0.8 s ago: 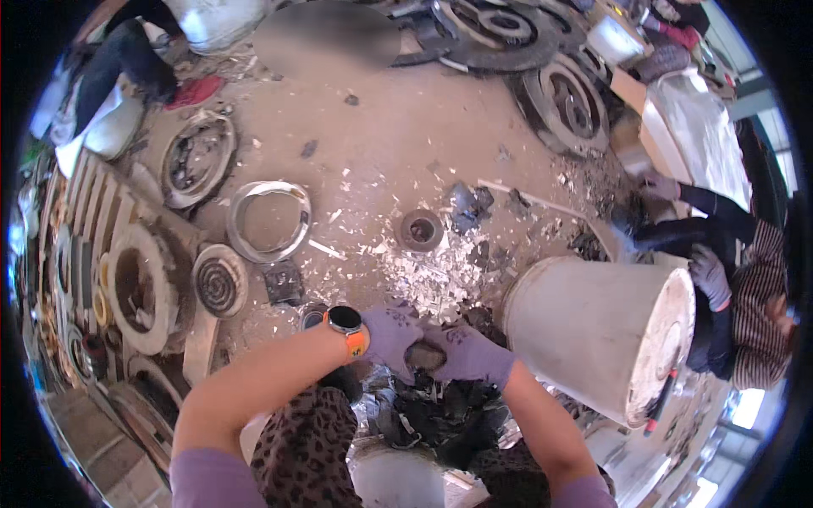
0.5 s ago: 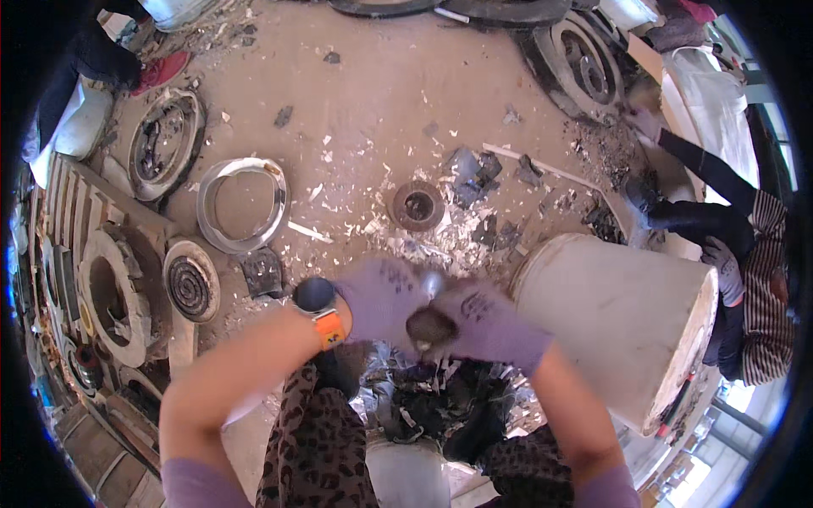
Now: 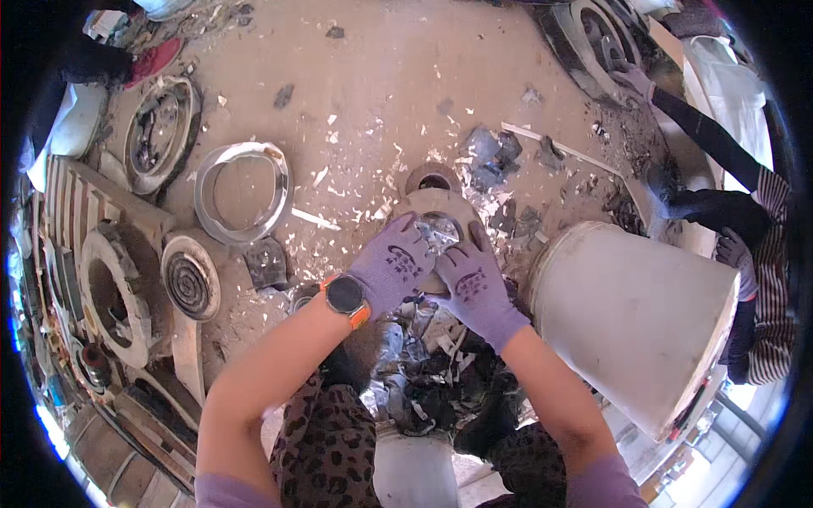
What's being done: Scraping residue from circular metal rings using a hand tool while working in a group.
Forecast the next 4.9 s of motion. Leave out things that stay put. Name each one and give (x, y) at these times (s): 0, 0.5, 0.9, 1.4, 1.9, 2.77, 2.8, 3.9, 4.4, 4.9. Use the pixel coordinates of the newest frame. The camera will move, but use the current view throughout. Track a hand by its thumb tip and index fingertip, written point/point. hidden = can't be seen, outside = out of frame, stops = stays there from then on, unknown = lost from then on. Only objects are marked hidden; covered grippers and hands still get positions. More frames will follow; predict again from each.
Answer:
dusty brown metal ring: (436, 237) (432, 239) (437, 242) (463, 262) (448, 227) (485, 229) (473, 235) (460, 240) (425, 243) (456, 240)
left hand: (418, 278)/(413, 267) (410, 293)/(410, 280) (422, 288)/(427, 276) (427, 295)/(429, 282) (460, 289)/(435, 251) (449, 270)/(445, 257) (442, 279)/(439, 270) (444, 284)/(440, 266) (445, 264)/(448, 262) (422, 294)/(423, 281)
right hand: (432, 291)/(442, 268) (443, 313)/(439, 286) (447, 312)/(447, 288) (450, 301)/(452, 275) (532, 271)/(529, 258) (467, 269)/(472, 244) (463, 273)/(468, 252) (458, 288)/(462, 260) (442, 282)/(438, 260) (454, 274)/(454, 257)

